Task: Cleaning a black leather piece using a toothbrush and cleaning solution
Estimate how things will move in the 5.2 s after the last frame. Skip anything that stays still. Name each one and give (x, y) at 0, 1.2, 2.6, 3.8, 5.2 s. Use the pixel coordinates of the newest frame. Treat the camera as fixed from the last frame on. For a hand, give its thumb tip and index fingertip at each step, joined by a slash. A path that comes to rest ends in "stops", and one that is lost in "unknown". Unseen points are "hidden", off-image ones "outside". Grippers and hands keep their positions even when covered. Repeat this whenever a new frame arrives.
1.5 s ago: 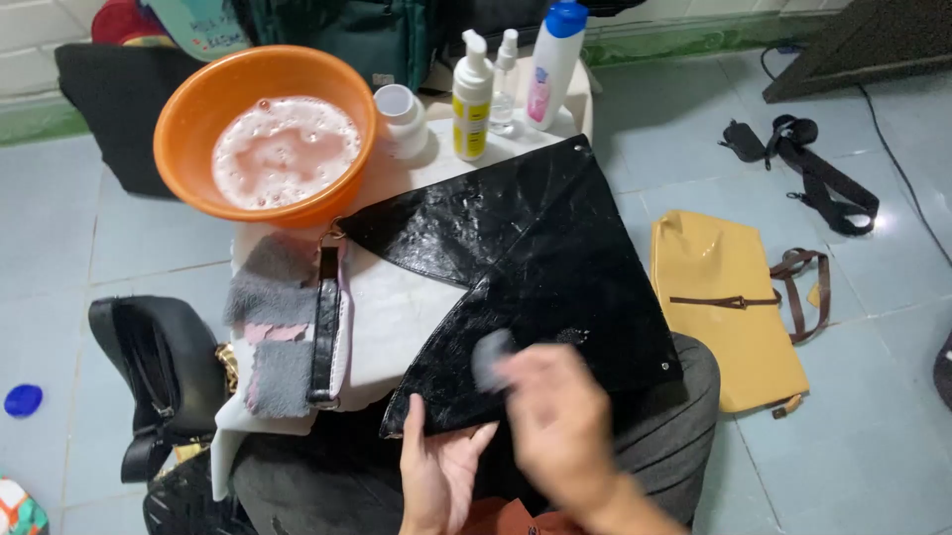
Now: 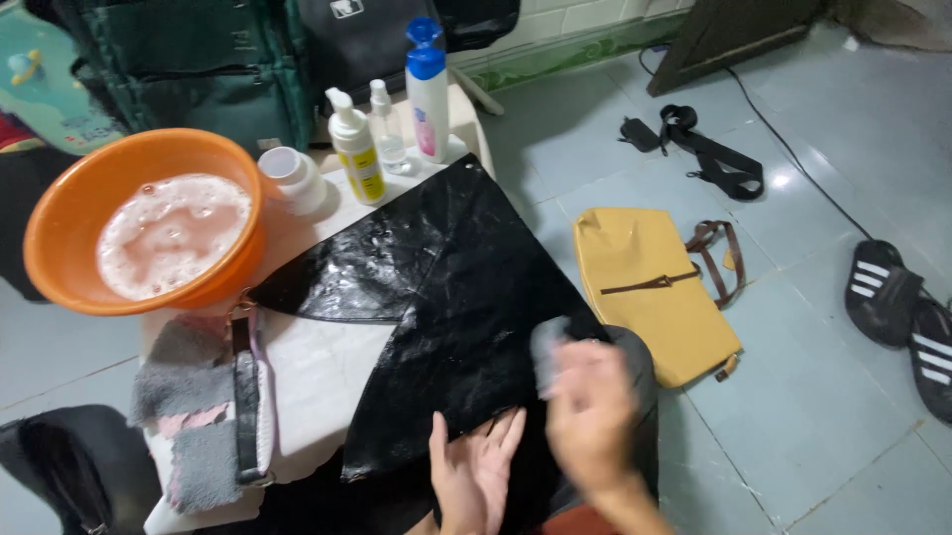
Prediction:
black leather piece: (442, 315) (444, 314) (444, 318) (457, 283) (459, 310)
small grey cloth: (549, 352) (482, 349) (521, 261) (486, 300) (583, 356)
left hand: (436, 416)/(487, 387) (431, 408)/(486, 378) (431, 407)/(476, 384) (480, 309)/(477, 305) (467, 224)/(488, 203)
right hand: (567, 377)/(559, 355) (497, 373)/(461, 348) (541, 266)/(520, 254) (521, 300)/(515, 274) (627, 354)/(607, 350)

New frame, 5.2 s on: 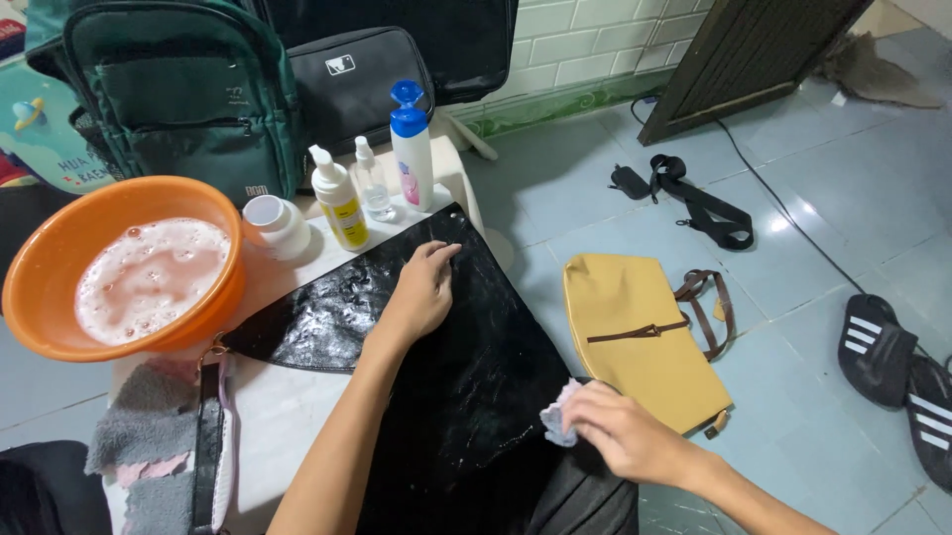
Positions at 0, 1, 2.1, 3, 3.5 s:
small grey cloth: (562, 415) (524, 442) (539, 436) (467, 465) (637, 391)
left hand: (443, 277)/(465, 256) (414, 308)/(427, 291) (410, 317)/(425, 290) (366, 494)/(426, 468) (407, 497)/(442, 470)
right hand: (607, 414)/(586, 409) (553, 447)/(531, 451) (565, 442)/(540, 444) (493, 501)/(486, 491) (661, 400)/(645, 391)

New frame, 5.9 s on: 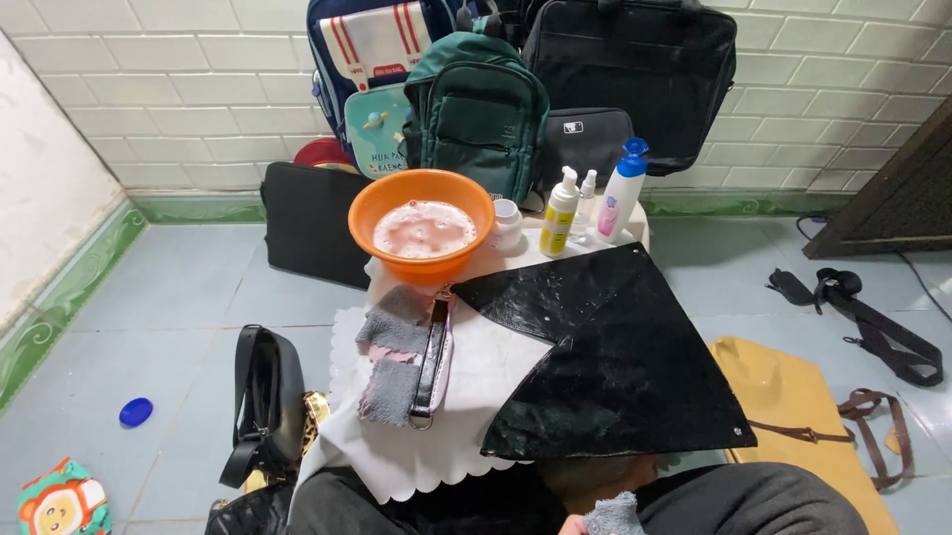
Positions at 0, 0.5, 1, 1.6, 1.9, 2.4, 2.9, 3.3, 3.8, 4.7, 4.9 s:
small grey cloth: hidden (600, 514) (604, 498) (610, 472) (614, 421) (574, 303) (565, 300) (635, 268) (503, 252) (427, 234) (425, 231)

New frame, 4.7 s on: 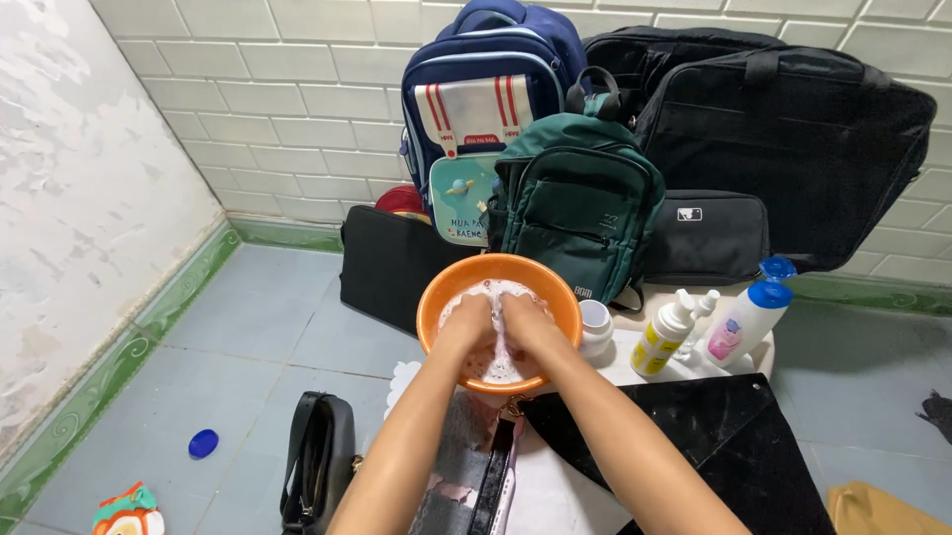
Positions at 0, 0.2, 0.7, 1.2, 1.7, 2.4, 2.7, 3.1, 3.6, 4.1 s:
small grey cloth: (497, 315) (496, 318) (495, 316) (496, 322) (497, 300) (499, 307) (499, 297) (498, 333) (504, 293) (501, 316)
left hand: (481, 325)/(478, 320) (474, 305)/(475, 306) (473, 311)/(475, 311) (480, 333)/(490, 316) (475, 303)/(472, 306) (469, 310)/(465, 308) (493, 302)/(496, 275) (479, 335)/(486, 323) (476, 267)/(482, 260) (488, 280)/(498, 281)
right hand: (513, 336)/(510, 322) (520, 308)/(521, 307) (510, 325)/(512, 315) (518, 332)/(511, 325) (517, 269)/(514, 271) (515, 287)/(519, 290) (492, 294)/(488, 286) (517, 326)/(511, 323) (532, 261)/(525, 260) (512, 287)/(507, 286)

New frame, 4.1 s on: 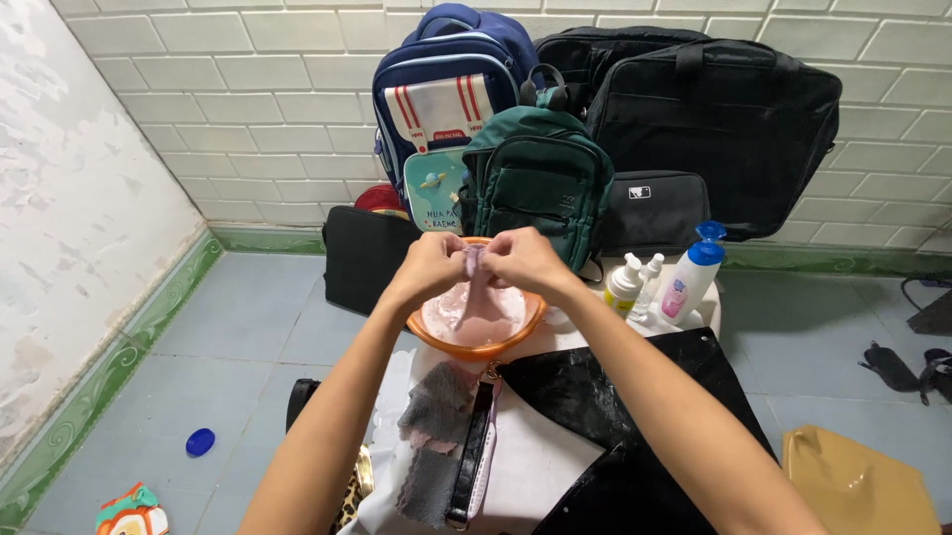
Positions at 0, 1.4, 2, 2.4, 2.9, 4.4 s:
small grey cloth: (476, 290) (477, 287) (489, 302) (475, 264) (475, 271) (482, 279)
left hand: (462, 258)/(472, 259) (493, 297)/(491, 294) (480, 315)/(482, 309) (480, 278)/(474, 290) (466, 285)/(468, 285) (465, 258)/(466, 262)
right hand: (484, 262)/(481, 262) (481, 269)/(476, 258) (491, 281)/(491, 281) (484, 266)/(473, 253) (472, 256)/(483, 280) (470, 306)/(489, 299)

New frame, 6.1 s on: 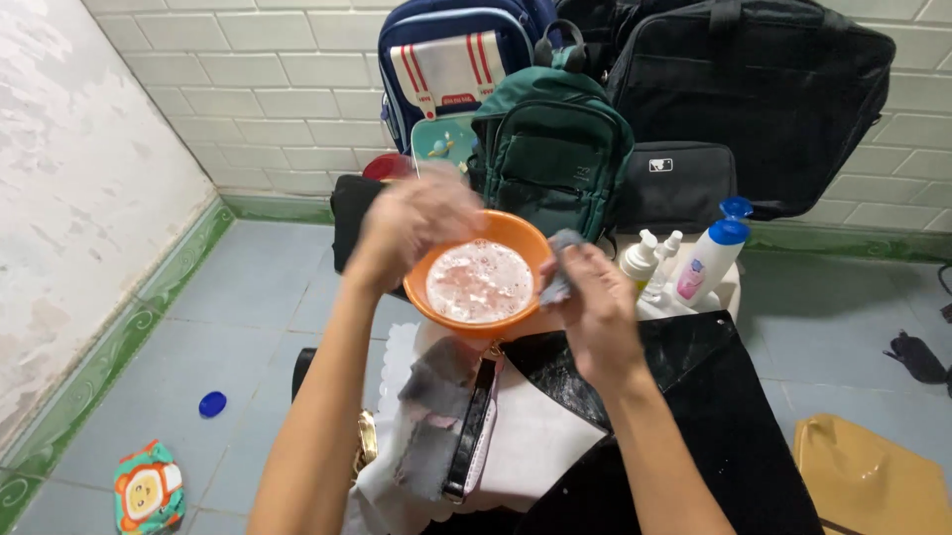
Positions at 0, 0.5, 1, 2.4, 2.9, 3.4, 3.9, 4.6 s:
small grey cloth: (561, 265) (500, 267) (488, 277) (485, 364) (492, 452) (442, 384) stops
small white jar: (573, 264) (573, 264) (573, 264) (573, 264) (573, 264) (573, 264) (568, 271) (429, 464)
left hand: (393, 192)/(424, 193) (446, 239)/(445, 229) (417, 286)/(440, 241) (490, 363)/(477, 384) (498, 439)/(499, 427) (458, 391)/(437, 371) (408, 496)/(405, 479) (461, 506)/(402, 444)
right hand: (567, 250)/(551, 245) (505, 268)/(503, 254) (492, 295)/(480, 278) (490, 400)/(493, 371) (541, 454)/(519, 449) (604, 374)/(602, 360) (559, 278)/(589, 250) (493, 443)/(516, 433)

